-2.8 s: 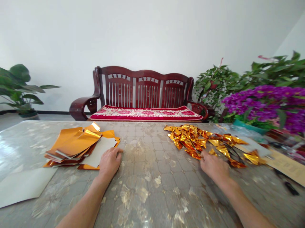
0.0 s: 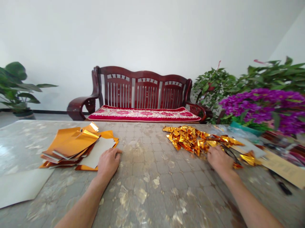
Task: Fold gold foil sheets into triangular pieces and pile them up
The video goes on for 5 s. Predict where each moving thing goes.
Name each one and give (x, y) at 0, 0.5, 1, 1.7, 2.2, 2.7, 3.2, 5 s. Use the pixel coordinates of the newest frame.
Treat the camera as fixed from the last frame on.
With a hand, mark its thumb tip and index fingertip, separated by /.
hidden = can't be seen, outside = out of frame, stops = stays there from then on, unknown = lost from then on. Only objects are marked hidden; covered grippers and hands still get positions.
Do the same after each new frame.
small folded gold foil triangle: (204, 149) (200, 147) (198, 147) hidden hidden hidden hidden hidden
left hand: (118, 154)/(121, 153) (118, 154)/(121, 153) (118, 154)/(121, 153) (114, 153)/(117, 149) (104, 154)/(101, 151) (102, 150)/(103, 153) (102, 151)/(103, 154) (109, 149)/(108, 152)
right hand: (210, 151)/(209, 153) (209, 152)/(204, 151) (206, 150)/(201, 148) (192, 144)/(187, 141) (152, 154)/(147, 153) stops

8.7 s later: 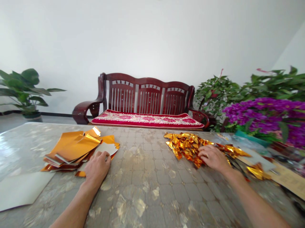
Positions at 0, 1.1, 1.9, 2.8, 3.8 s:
right hand: (202, 155)/(199, 158) (192, 147)/(190, 147) unknown

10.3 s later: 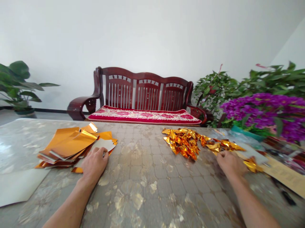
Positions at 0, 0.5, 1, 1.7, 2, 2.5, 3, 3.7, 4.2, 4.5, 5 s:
folded gold foil triangle: (217, 152) (186, 152) (183, 151) (181, 157) stops
folded orange-gold foil triangle: (235, 171) (235, 171) (235, 171) (229, 169) (228, 169) (225, 168) (221, 165) (201, 152) (198, 154) (195, 158) (196, 160)
right hand: (220, 153)/(221, 155) (192, 155)/(193, 158) (190, 151)/(190, 154) (221, 161)/(222, 156) (227, 168)/(226, 160) (231, 168)/(226, 159) (223, 164)/(221, 162) (206, 156)/(204, 148) (202, 158)/(202, 150) (199, 157)/(199, 151) (215, 151)/(212, 145)

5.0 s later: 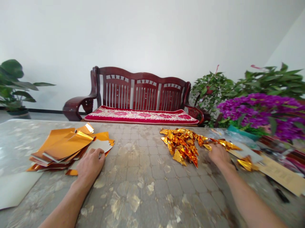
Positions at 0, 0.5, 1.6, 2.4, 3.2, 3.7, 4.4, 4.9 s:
folded gold foil triangle: (208, 147) (204, 144) (192, 135) (190, 137) (190, 137) (190, 137) hidden hidden
right hand: (212, 150)/(209, 145) (209, 147)/(207, 146) (195, 138)/(191, 136) (208, 145)/(207, 142) (199, 142)/(194, 143) (198, 159)/(193, 164) (188, 141)/(183, 143) (183, 133)/(179, 132)

